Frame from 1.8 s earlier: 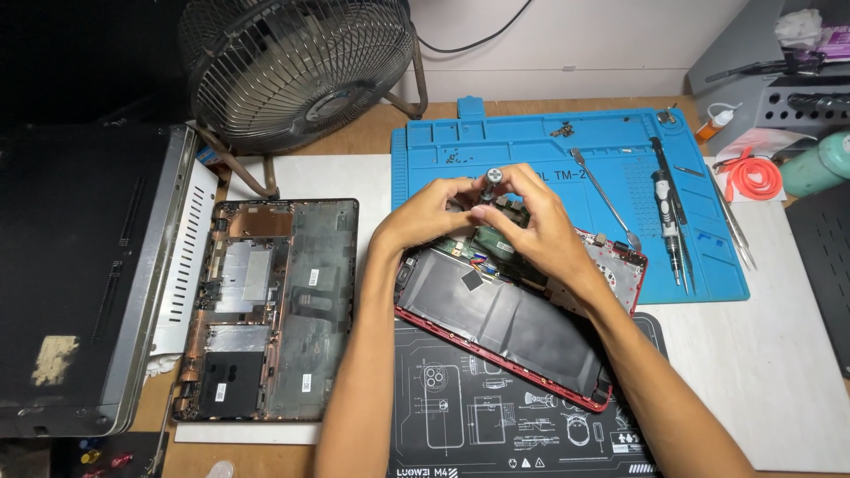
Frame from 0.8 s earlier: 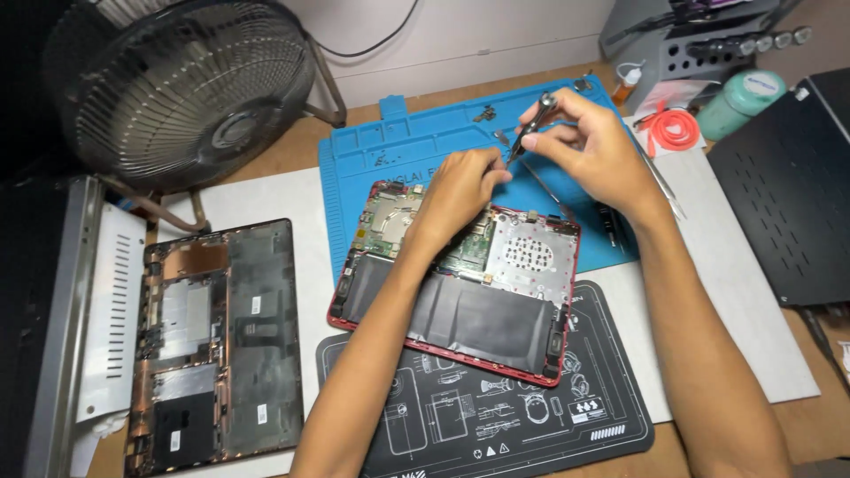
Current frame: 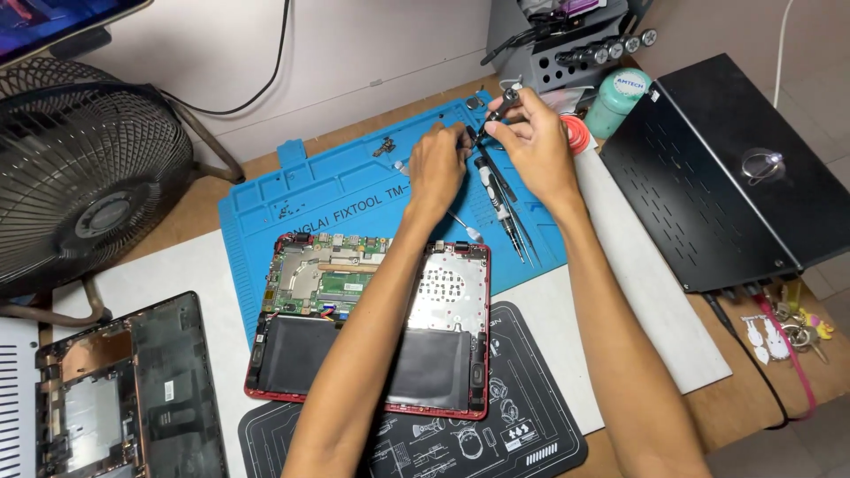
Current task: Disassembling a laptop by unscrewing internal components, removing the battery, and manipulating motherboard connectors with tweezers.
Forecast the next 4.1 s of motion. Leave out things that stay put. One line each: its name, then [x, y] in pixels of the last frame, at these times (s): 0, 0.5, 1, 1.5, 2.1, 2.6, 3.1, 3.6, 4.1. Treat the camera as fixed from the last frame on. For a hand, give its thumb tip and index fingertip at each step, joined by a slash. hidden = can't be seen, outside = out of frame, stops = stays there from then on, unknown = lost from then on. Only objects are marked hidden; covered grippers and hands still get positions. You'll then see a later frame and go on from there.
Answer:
black precision screwdriver with silver cap: [495, 116] [503, 111] [453, 129] [328, 234] [365, 245] [362, 246] [366, 241] [364, 236] [288, 286]
opened red laptop with green motherboard: [375, 323] [375, 323] [375, 323] [381, 331] [382, 327] [381, 329] [376, 330] [354, 343] [329, 363]
metal heatsink plate with black underside: [323, 268] [323, 268] [323, 268] [323, 268] [333, 264] [333, 264] [329, 261] [318, 268] [249, 320]
left hand: [454, 151]/[464, 150] [446, 151]/[462, 149] [420, 173]/[426, 165] [294, 256]/[307, 247] [332, 269]/[328, 252] [336, 273]/[329, 252] [333, 274]/[321, 249] [307, 266]/[304, 266] [225, 278]/[235, 260]
right hand: [489, 124]/[491, 109] [495, 120]/[497, 104] [444, 143]/[446, 117] [325, 248]/[322, 228] [356, 279]/[364, 258] [348, 288]/[365, 261] [355, 288]/[372, 262] [348, 258]/[352, 266] [272, 314]/[274, 302]

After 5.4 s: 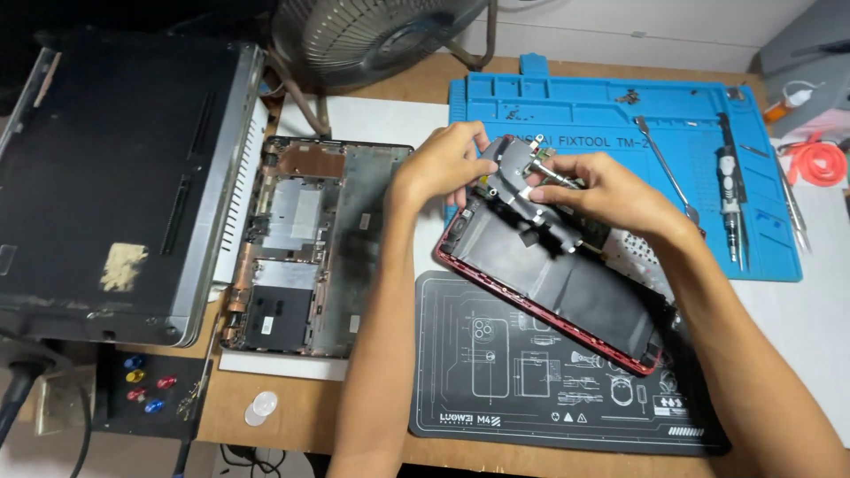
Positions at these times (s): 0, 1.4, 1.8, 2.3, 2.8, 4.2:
black precision screwdriver with silver cap: [556, 177] [509, 163] [500, 167] [505, 162] [497, 163] [492, 168]
metal heatsink plate with black underside: [523, 195] [612, 206] stops
left hand: [489, 171]/[487, 156] [459, 185]/[465, 180] [473, 194]/[481, 184] [502, 196]/[518, 171] [498, 195]/[505, 180] [486, 198]/[479, 186]
right hand: [533, 202]/[529, 197] [493, 173]/[497, 159] [488, 173]/[494, 160] [488, 181]/[503, 165] [481, 183]/[486, 161] [476, 194]/[485, 172]

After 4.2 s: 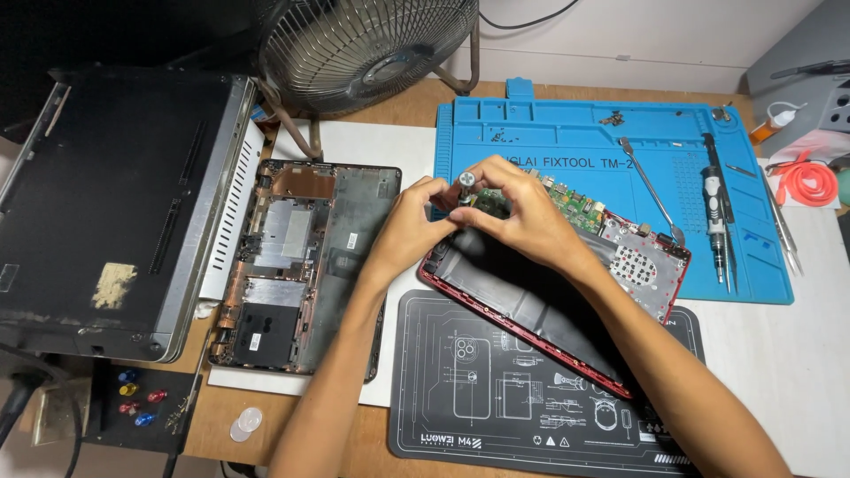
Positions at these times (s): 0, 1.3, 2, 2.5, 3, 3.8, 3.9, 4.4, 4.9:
black precision screwdriver with silver cap: [466, 190] [478, 175] [552, 123] [574, 119] [570, 194] [607, 286] [614, 287] [634, 271] [545, 258]
flat black laptop battery: [534, 297] [534, 297] [534, 297] [534, 297] [534, 297] [554, 307] [554, 307] [556, 302] [533, 279]
metal heatsink plate with black underside: [586, 240] [586, 240] [586, 240] [586, 240] [558, 216] [553, 222] stops
left hand: [466, 218]/[460, 206] [454, 226]/[458, 208] [472, 142]/[474, 141] [471, 129]/[475, 135] [511, 196]/[513, 187] [567, 287]/[562, 270] [568, 288]/[562, 269] [577, 275]/[562, 271] [501, 266]/[520, 259]
right hand: [451, 215]/[459, 194] [469, 194]/[469, 173] [543, 134]/[549, 109] [571, 107]/[563, 100] [552, 229]/[560, 209] [613, 303]/[609, 304] [602, 298]/[607, 297] [605, 303]/[623, 312] [529, 269]/[510, 266]

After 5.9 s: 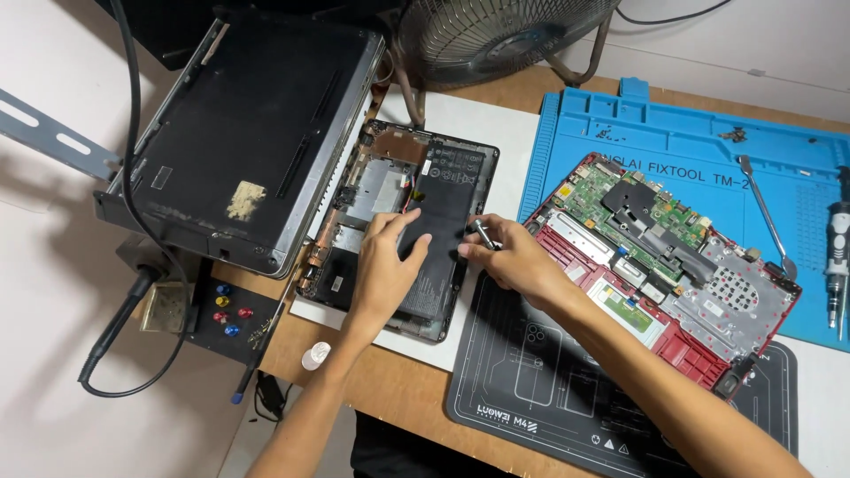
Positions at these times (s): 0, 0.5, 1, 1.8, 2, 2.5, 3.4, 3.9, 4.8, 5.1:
black precision screwdriver with silver cap: [483, 238] [481, 249] [483, 254] [468, 244] [468, 244] [647, 228] [686, 220] [505, 216] [477, 202] [598, 208]
metal heatsink plate with black underside: [651, 228] [651, 228] [651, 228] [651, 228] [651, 228] [639, 214] [656, 231] [486, 195] [452, 186] [471, 194]
left hand: [424, 237]/[419, 212] [423, 239]/[423, 221] [435, 250]/[429, 249] [466, 178]/[475, 156] [469, 178]/[474, 155] [592, 219]/[602, 198] [613, 221]/[625, 223] [465, 203]/[458, 209] [451, 217]/[451, 192] [502, 214]/[500, 192]
right hand: [461, 250]/[468, 225] [460, 258]/[463, 232] [466, 265]/[459, 244] [465, 259]/[462, 228] [469, 260]/[462, 228] [635, 243]/[638, 216] [671, 231]/[675, 217] [502, 224]/[495, 186] [474, 213]/[470, 186] [588, 217]/[583, 198]

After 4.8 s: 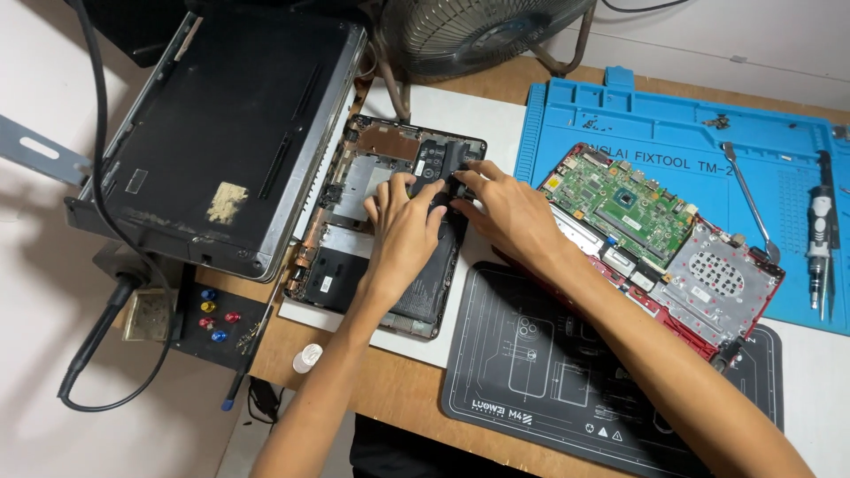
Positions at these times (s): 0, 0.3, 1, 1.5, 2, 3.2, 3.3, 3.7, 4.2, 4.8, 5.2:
black precision screwdriver with silver cap: [466, 194] [594, 197] [791, 316] [815, 308] [815, 226] outside outside outside outside stops
opened red laptop with green motherboard: [635, 259] [635, 259] [645, 269] [648, 268] [650, 238] stops
metal heatsink plate with black underside: [441, 179] [457, 188] stops
left hand: [441, 210]/[440, 185] [492, 206]/[490, 184] [536, 216]/[541, 186] [535, 218]/[550, 185] [535, 261]/[554, 221] [661, 278]/[660, 275] [662, 279]/[662, 275] [655, 281]/[664, 269] [652, 287]/[663, 272] [649, 272]/[656, 263] [651, 220]/[650, 217]
right hand: [463, 206]/[459, 178] [578, 206]/[572, 187] [735, 303]/[776, 282] [768, 293]/[794, 277] [769, 229]/[771, 219] outside [848, 253]/[846, 234] [839, 252]/outside [827, 256]/[834, 243] [805, 262]/[826, 247] [821, 275]/[837, 252]

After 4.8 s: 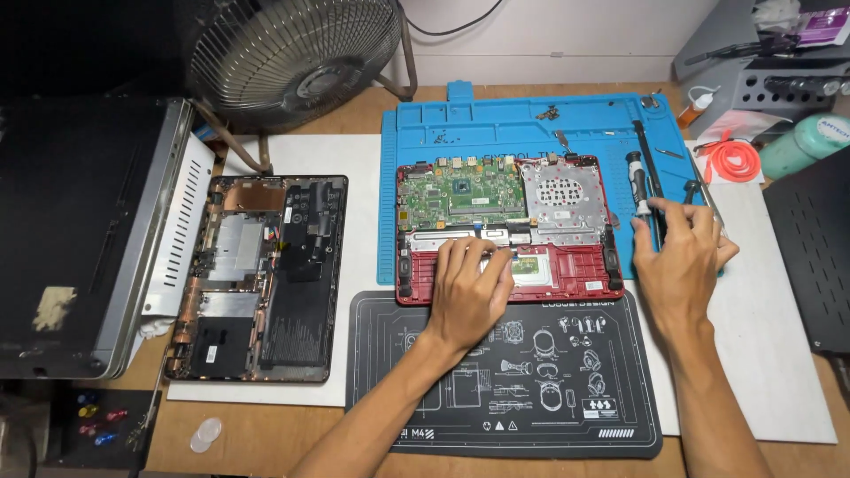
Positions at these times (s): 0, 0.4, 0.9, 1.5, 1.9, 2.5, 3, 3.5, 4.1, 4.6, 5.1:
slim metal tweezers: [660, 228] [666, 224] [673, 208] [579, 181] [566, 207] [575, 205] [572, 200] [503, 269] [497, 269] [496, 277] [505, 270]
left hand: [505, 264]/[507, 254] [492, 217]/[492, 214] [451, 200]/[451, 224] [463, 215]/[458, 224] [461, 217]/[466, 224] [480, 225]/[491, 241] [481, 224]/[490, 237] [462, 214]/[471, 210] stops
right hand: [639, 221]/[650, 204] [657, 228]/[664, 205] [675, 220]/[681, 201] [560, 187]/[576, 173] [540, 205]/[543, 196] [559, 202]/[562, 196] [558, 198]/[555, 193] [503, 271]/[494, 265] [494, 278]/[487, 266] [498, 279]/[488, 275] [504, 276]/[497, 270]

